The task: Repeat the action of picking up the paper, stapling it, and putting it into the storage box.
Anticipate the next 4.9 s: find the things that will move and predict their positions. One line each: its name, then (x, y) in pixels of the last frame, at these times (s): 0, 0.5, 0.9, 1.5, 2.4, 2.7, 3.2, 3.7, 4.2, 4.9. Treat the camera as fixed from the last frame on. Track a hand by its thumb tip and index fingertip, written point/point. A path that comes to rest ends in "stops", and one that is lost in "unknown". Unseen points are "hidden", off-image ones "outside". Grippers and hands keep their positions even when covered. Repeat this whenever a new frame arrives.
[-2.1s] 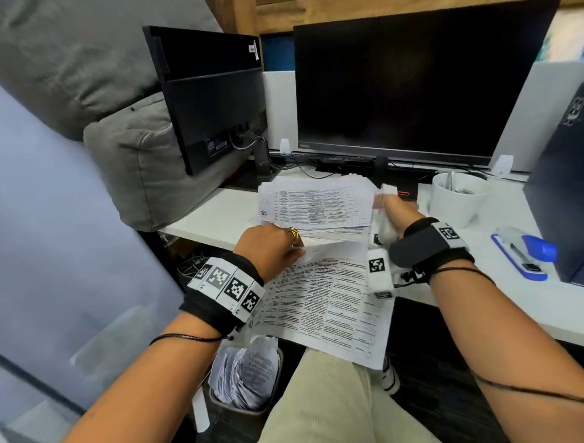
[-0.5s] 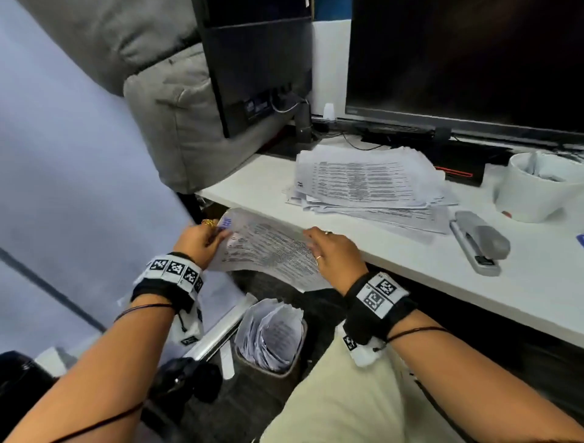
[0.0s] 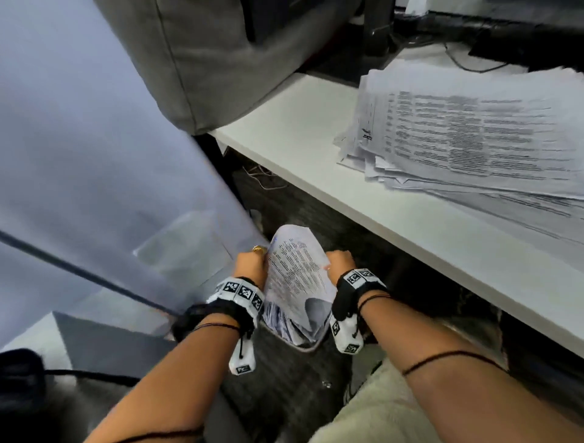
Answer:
printed paper sheets: (297, 274) (301, 300) (313, 313) stops
printed paper sheets: (470, 135) (470, 135) (470, 135) (470, 135) (446, 160) (435, 246) (464, 282) (461, 282) (462, 278) (457, 277)
left hand: (268, 251)/(264, 254) (291, 307)/(273, 281) (282, 240)/(272, 220) (379, 128)/(349, 135) (360, 107)/(365, 102) (569, 149)/outside (524, 233)/(495, 201) outside/(554, 232) outside outside/(572, 252)
right hand: (330, 263)/(327, 263) (316, 320)/(317, 282) (303, 260)/(307, 246) (448, 209)/(484, 172) outside outside outside outside outside outside

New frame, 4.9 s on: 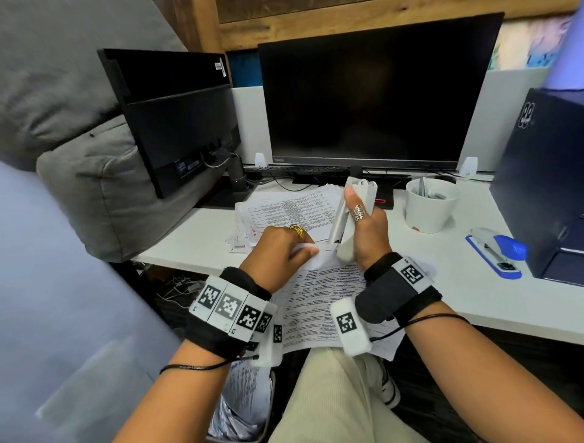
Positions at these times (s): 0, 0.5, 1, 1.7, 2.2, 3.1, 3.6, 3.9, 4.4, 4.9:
grey stapler: (353, 217) (391, 221) (457, 244) (459, 239) stops
printed paper sheets: (318, 297) (354, 315) (376, 324) (365, 311) (351, 289) (226, 344) (243, 361) (240, 376) (239, 380) hidden
left hand: (317, 246)/(308, 250) (338, 256)/(334, 258) (356, 249)/(351, 249) (334, 243)/(321, 248) (336, 261)/(317, 265) (197, 324)/(190, 322) (211, 361)/(204, 360) (217, 388)/(215, 390) (210, 364)/(193, 355) (299, 262)/(299, 237)
right hand: (346, 187)/(339, 196) (380, 193)/(391, 201) (458, 248)/(469, 244) (391, 213)/(392, 219) (364, 251)/(357, 240) (263, 322)/(262, 322) (264, 353)/(261, 357) (259, 368)/(244, 355) (235, 350)/(231, 342) (326, 261)/(324, 258)

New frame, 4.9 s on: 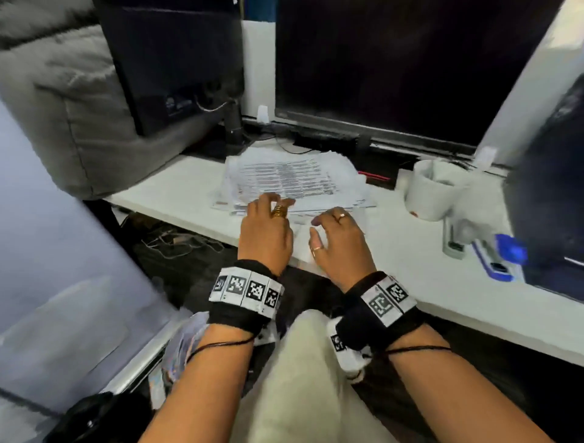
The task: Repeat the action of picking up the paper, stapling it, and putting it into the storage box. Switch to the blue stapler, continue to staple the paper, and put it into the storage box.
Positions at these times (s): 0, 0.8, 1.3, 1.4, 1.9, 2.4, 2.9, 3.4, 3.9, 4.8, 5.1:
blue stapler: (497, 253) (513, 267) (425, 238) (400, 240) (388, 234) (361, 236) (376, 235) (371, 230) (377, 216) (376, 219) (375, 221)
strip of staples: hidden hidden hidden hidden hidden hidden hidden hidden hidden (446, 155) (420, 154)
left hand: (284, 228)/(290, 201) (478, 251)/(503, 227) (412, 228)/(424, 208) (386, 233)/(399, 216) (373, 225)/(380, 213) (344, 207)/(342, 199) (366, 192)/(356, 166) (364, 232)/(358, 220) (365, 214)/(362, 205) (361, 222)/(357, 213) (362, 225)/(360, 214)
right hand: (313, 232)/(313, 228) (528, 264)/(532, 244) (426, 242)/(444, 210) (404, 240)/(424, 210) (395, 244)/(392, 238) (394, 248)/(389, 238) (403, 239)/(397, 229) (401, 234)/(397, 226) (469, 166)/(464, 171) (449, 161)/(453, 170) (427, 156)/(424, 159)

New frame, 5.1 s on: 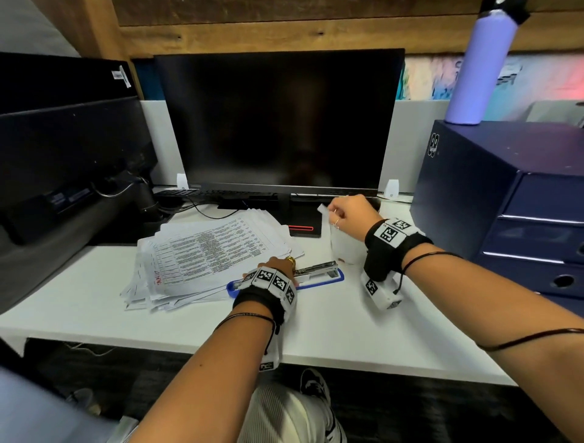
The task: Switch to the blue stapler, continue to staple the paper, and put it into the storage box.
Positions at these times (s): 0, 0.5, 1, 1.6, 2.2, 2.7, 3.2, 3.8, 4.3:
blue stapler: (305, 276) (305, 278) (305, 278) (305, 280) (295, 284) (299, 291) (317, 297) (286, 308) (293, 301)
strip of staples: (324, 210) (316, 256) (321, 268) (318, 270) hidden hidden hidden hidden hidden
left hand: (293, 284)/(290, 272) (291, 288)/(287, 272) (291, 287)/(286, 272) (290, 287)/(287, 274) (269, 294)/(271, 276) (280, 270)/(277, 245) (284, 297)/(291, 277) (184, 294)/(156, 283) (153, 283)/(133, 274)
right hand: (330, 212)/(330, 214) (321, 253)/(313, 256) (328, 263)/(321, 258) (330, 264)/(321, 261) (322, 279)/(316, 273) (314, 296)/(322, 286) (320, 253)/(328, 280) (288, 298)/(297, 292) (289, 293)/(308, 279)

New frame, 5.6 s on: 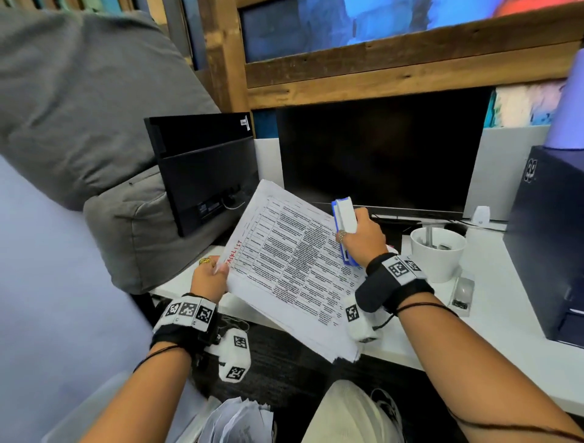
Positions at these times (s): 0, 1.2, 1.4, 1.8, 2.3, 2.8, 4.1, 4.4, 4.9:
blue stapler: (346, 229) (341, 275) (337, 279) (339, 279) (344, 283) (347, 272) (404, 311) stops
printed paper sheets: (292, 267) (294, 375) (288, 377) (288, 377) (292, 381) (303, 387) (321, 333) (309, 335) (231, 341)
left hand: (222, 265)/(226, 262) (319, 302)/(305, 298) (319, 302)/(306, 298) (321, 303)/(307, 301) (322, 311)/(309, 305) (320, 318)/(311, 309) (302, 312)/(314, 307) (292, 305)/(302, 294) (190, 333)/(181, 338)
right hand: (336, 233)/(348, 220) (336, 252)/(333, 250) (332, 252)/(328, 255) (330, 254)/(329, 252) (338, 256)/(338, 255) (339, 239)/(340, 247) (340, 303)/(332, 297) (335, 300)/(324, 291) (268, 311)/(265, 305)

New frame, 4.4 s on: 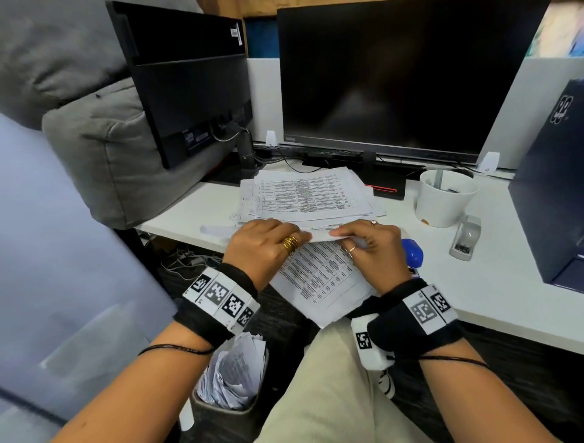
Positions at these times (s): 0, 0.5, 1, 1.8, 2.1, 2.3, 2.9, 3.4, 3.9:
printed paper sheets: (318, 271) (232, 277) (209, 315) (230, 359) (242, 359) stops
printed paper sheets: (306, 195) (306, 195) (306, 195) (306, 195) (306, 195) (306, 195) (306, 195) (316, 198) (285, 189)
left hand: (295, 242)/(307, 230) (183, 269)/(173, 273) (182, 303)/(172, 304) (250, 397)/(216, 374) (220, 347)/(210, 328) (215, 306)/(209, 287) (269, 221)/(261, 220) (265, 211)/(254, 208) (209, 193)/(209, 195)
right hand: (341, 238)/(331, 229) (267, 248)/(263, 242) (256, 313)/(252, 320) (247, 351)/(231, 341) (241, 329)/(235, 317) (230, 310)/(229, 300) (299, 231)/(304, 214) (297, 245)/(302, 228) (321, 197)/(338, 172)

